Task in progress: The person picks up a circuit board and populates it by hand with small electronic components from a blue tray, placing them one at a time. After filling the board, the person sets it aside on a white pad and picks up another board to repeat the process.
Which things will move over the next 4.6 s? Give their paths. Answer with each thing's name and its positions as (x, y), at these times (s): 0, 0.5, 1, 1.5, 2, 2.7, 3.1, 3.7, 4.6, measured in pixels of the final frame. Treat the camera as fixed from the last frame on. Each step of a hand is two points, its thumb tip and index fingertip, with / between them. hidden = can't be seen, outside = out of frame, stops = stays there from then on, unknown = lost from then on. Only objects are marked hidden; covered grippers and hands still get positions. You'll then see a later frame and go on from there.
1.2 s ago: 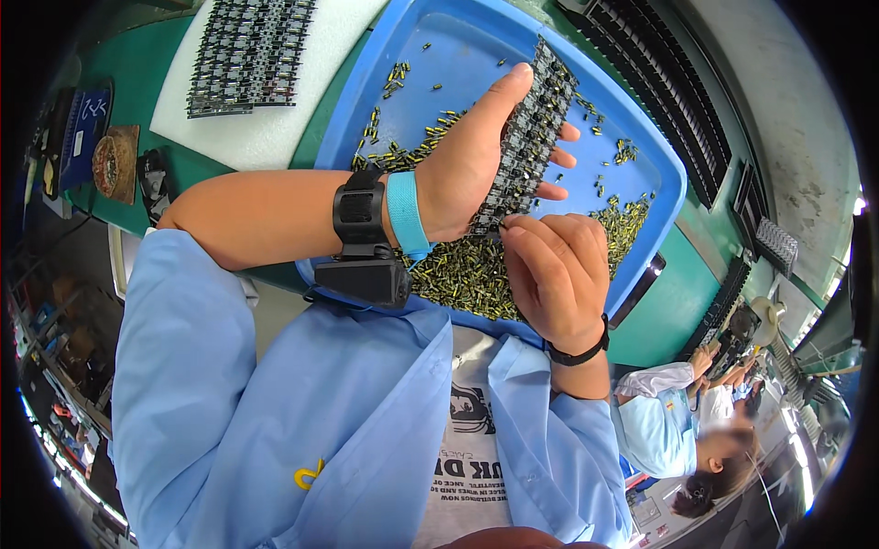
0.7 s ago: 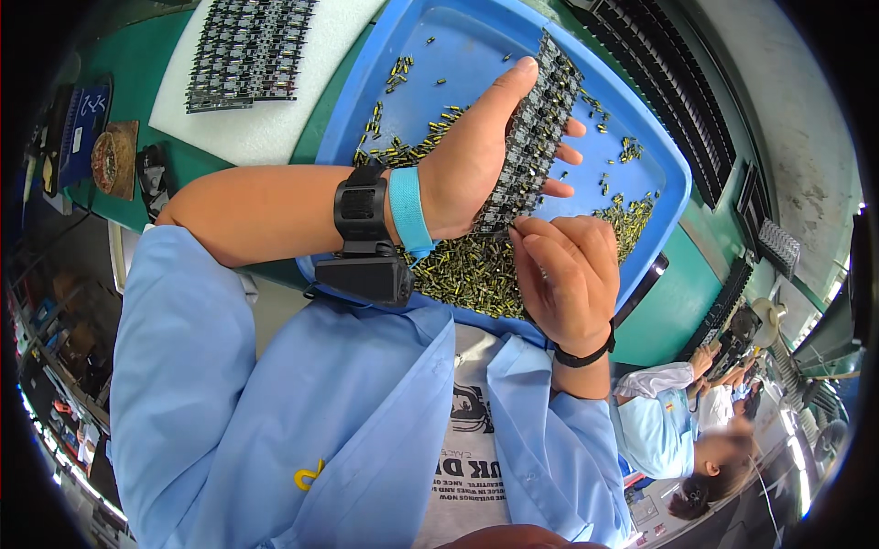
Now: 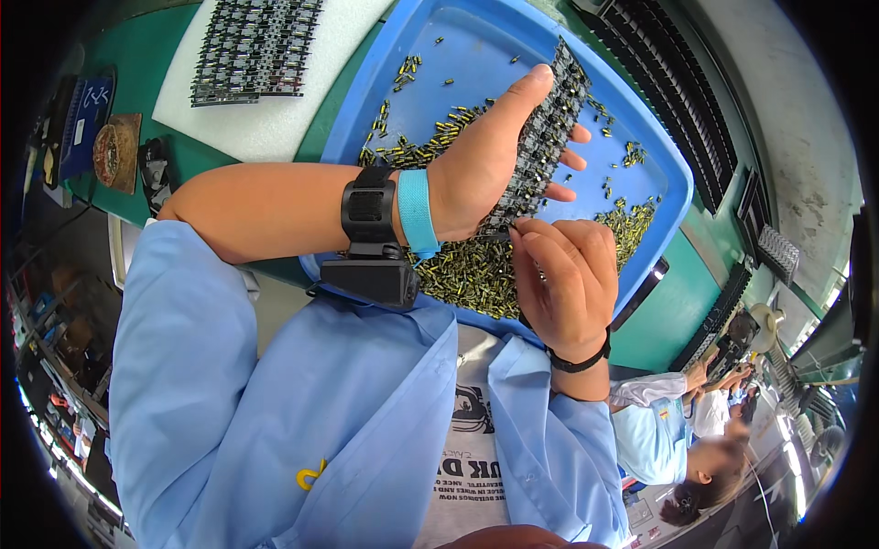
circuit board with small components: (544, 140) (543, 139) (542, 142) (541, 141) (546, 141) (626, 176) (601, 184) (743, 189) (741, 236)
left hand: (537, 66)/(583, 107) (537, 65)/(583, 105) (541, 69)/(584, 109) (542, 67)/(584, 110) (534, 60)/(597, 107) (493, 51)/(579, 96) (517, 39)/(595, 84) (131, 180)/(203, 90) (163, 150)/(251, 47)

